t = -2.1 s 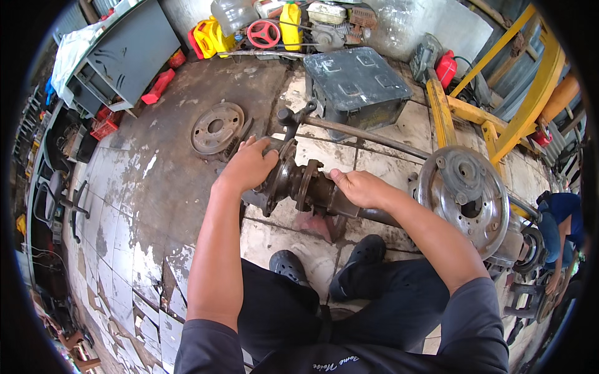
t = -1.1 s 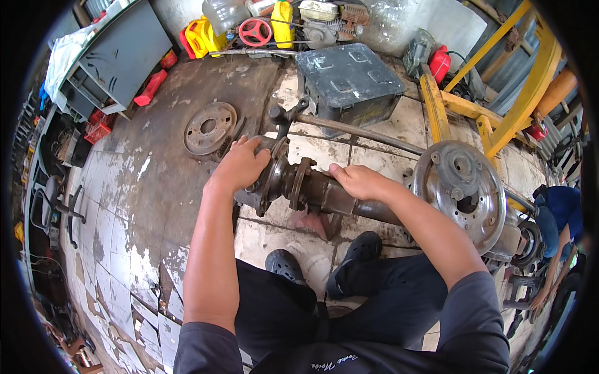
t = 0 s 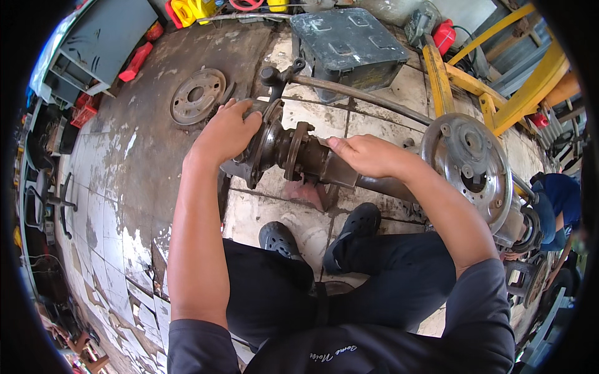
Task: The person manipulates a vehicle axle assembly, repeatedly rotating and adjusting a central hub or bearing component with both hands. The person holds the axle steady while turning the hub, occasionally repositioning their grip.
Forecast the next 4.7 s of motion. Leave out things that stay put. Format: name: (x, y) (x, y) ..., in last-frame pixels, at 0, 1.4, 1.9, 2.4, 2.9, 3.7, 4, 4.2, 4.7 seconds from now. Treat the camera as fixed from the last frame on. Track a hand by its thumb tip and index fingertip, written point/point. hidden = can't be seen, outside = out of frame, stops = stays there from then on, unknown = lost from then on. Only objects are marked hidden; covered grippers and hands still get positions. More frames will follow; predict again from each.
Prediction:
reddish-brown sandpaper piece: (324, 143) (330, 139) (322, 140) (320, 141) (337, 140) stops
right hand: (330, 138)/(348, 159) (326, 136)/(353, 159) (329, 136)/(350, 159) (328, 137)/(348, 158) (339, 136)/(366, 161) (339, 139)/(366, 161) (342, 138)/(367, 160) (345, 134)/(368, 160) (339, 137)/(366, 159)

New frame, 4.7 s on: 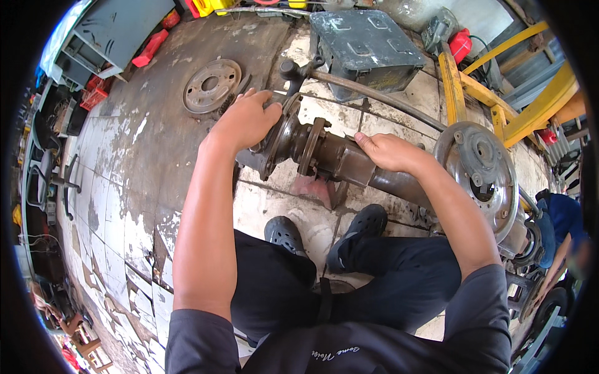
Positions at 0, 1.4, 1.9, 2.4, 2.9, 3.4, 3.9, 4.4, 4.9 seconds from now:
right hand: (353, 136)/(378, 160) (369, 134)/(380, 149) (365, 131)/(374, 149) (362, 131)/(375, 149) (358, 131)/(370, 151) (360, 133)/(373, 152) (360, 132)/(374, 152) (360, 134)/(373, 154) (357, 133)/(376, 156)

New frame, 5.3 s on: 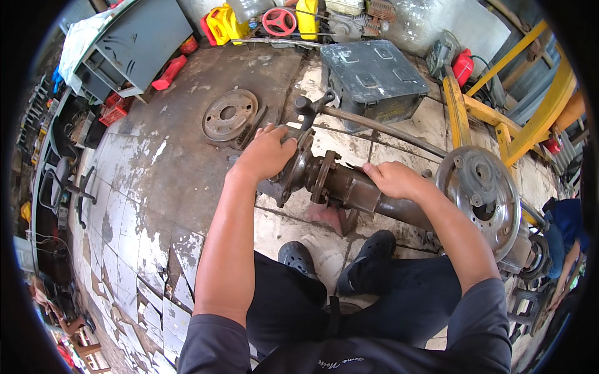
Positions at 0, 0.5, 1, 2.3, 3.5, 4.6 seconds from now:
right hand: (364, 165)/(383, 185) (366, 169)/(382, 184) (368, 166)/(382, 184) (364, 164)/(378, 180) (369, 167)/(382, 183) (367, 145)/(360, 157)

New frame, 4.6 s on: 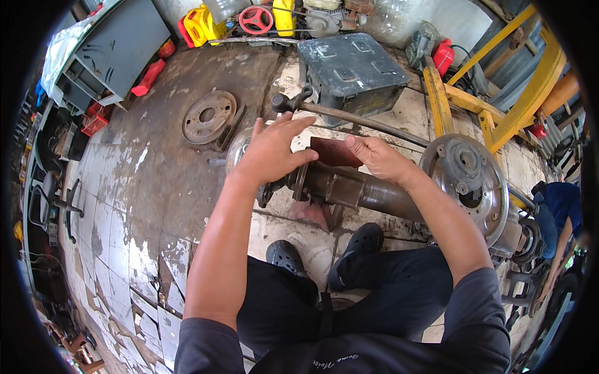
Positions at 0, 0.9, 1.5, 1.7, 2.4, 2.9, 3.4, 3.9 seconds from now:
left hand: (311, 152)/(307, 120) (368, 170)/(349, 173) (374, 168)/(344, 177) (377, 169)/(346, 179) (377, 176)/(352, 178) (382, 179)/(359, 177) (381, 181)/(353, 180) (377, 179)/(352, 180)
right hand: (347, 138)/(341, 152) (415, 134)/(401, 141) (420, 141)/(418, 142) (442, 136)/(440, 132) (451, 128)/(446, 123) (450, 128)/(444, 124) (445, 127)/(443, 120) (560, 138)/(551, 76)

